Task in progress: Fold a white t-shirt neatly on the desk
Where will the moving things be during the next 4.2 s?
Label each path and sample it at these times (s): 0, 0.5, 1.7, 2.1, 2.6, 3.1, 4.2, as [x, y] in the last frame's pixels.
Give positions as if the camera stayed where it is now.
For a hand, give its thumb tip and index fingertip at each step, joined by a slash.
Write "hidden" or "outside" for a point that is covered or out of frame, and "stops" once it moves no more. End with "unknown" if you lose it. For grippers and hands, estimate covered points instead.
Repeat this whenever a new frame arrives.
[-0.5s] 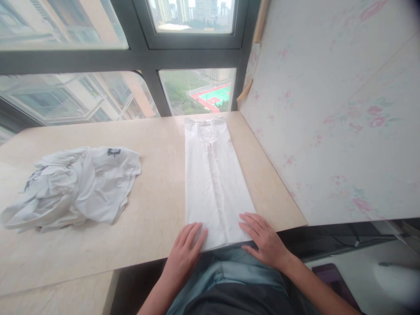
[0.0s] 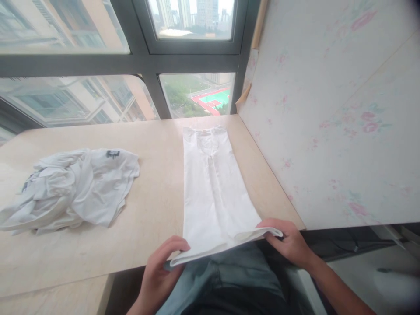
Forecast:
white t-shirt: [215, 191] [212, 170] [211, 172] [207, 195] [207, 203] [208, 209] [209, 207]
left hand: [185, 253]/[188, 250] [192, 161]/[192, 163] [207, 174]/[205, 162] [201, 199]/[199, 184] [190, 191]/[188, 180] [186, 155]/[184, 154] [191, 163]/[186, 154]
right hand: [264, 231]/[257, 229] [231, 159]/[230, 159] [219, 171]/[217, 162] [217, 194]/[212, 182] [215, 185]/[212, 179] [201, 151]/[203, 150] [203, 157]/[204, 149]

